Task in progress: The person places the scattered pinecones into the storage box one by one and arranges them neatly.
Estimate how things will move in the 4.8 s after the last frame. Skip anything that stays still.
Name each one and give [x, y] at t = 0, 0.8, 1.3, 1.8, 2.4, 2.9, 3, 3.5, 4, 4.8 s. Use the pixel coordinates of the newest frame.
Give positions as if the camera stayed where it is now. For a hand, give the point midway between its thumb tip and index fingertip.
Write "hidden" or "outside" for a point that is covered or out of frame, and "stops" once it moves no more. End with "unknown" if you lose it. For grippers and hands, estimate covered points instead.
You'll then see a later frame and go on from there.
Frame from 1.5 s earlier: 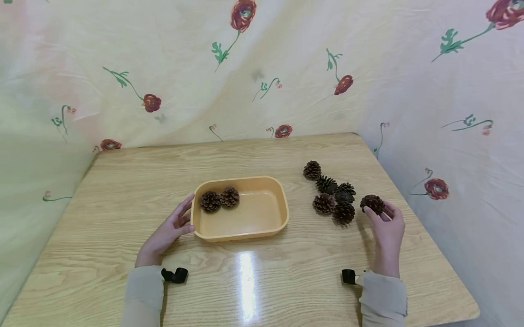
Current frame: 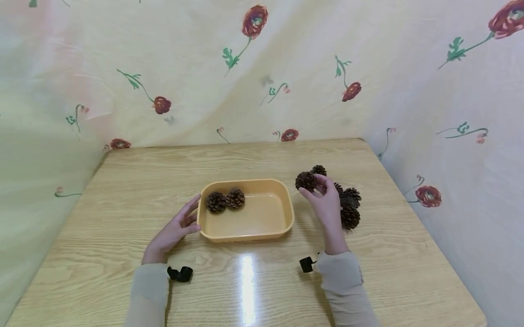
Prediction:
round dark brown pinecone: [305, 182] [284, 187] [272, 191] [264, 193] [257, 195] [255, 196] stops
right hand: [316, 181] [293, 187] [281, 191] [273, 193] [265, 194] [264, 197] [264, 197] [261, 196] [265, 193] [275, 190]

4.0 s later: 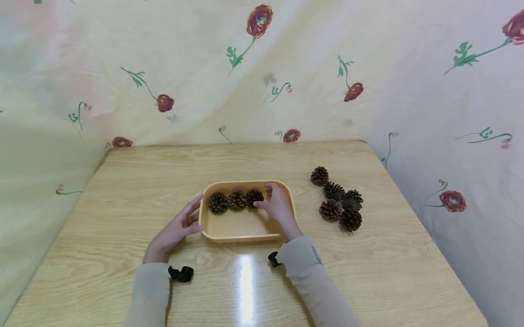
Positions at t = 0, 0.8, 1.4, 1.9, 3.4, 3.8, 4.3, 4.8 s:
right hand: [267, 193] [277, 190] [290, 191] [307, 196] [342, 204] [356, 207] [366, 212] [365, 216]

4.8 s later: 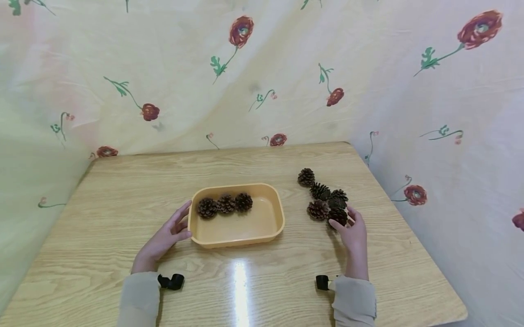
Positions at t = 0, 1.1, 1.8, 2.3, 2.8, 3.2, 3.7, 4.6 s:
large dark brown pinecone: [337, 218] [338, 217] [342, 210] [332, 203] [310, 196] [291, 192] [276, 195] [267, 195]
right hand: [350, 213] [350, 217] [353, 210] [343, 203] [320, 195] [301, 192] [285, 196] [275, 196]

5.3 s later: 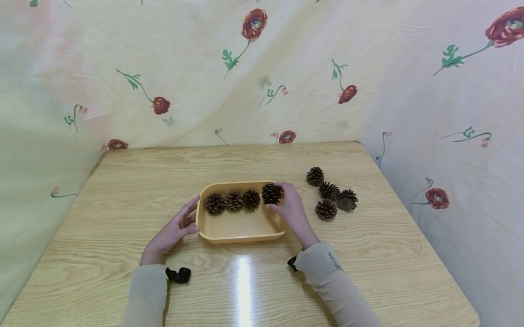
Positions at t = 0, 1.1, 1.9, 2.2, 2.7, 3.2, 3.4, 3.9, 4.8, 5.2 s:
right hand: [280, 195] [279, 192] [293, 194] [304, 199] [328, 200] [346, 200] [353, 201] [360, 200] stops

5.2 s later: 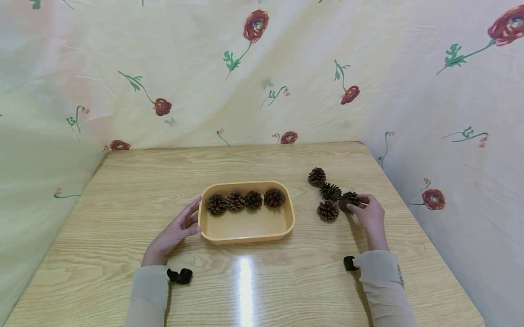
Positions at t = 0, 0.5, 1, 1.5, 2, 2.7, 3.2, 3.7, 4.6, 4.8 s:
dark grey-brown pinecone: [349, 202] [352, 199] [347, 198] [331, 197] [315, 200] [295, 204] [274, 209] [258, 214] [233, 222] [230, 224]
right hand: [362, 200] [366, 197] [360, 197] [345, 199] [329, 200] [307, 204] [286, 210] [269, 213] [244, 220] [240, 222]

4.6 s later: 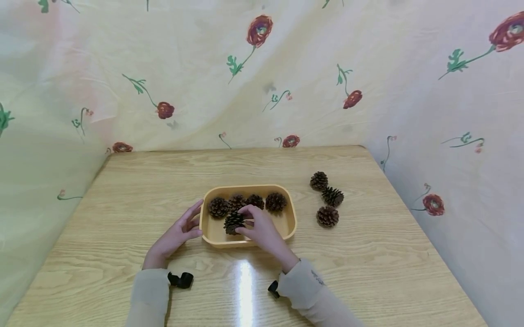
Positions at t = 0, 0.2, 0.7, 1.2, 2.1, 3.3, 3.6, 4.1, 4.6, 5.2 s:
dark grey-brown pinecone: [234, 223] [231, 225] [225, 229] [220, 231] stops
right hand: [245, 222] [241, 223] [235, 226] [230, 229] [228, 229] [262, 217] [269, 215] [279, 215] [286, 214] [306, 209]

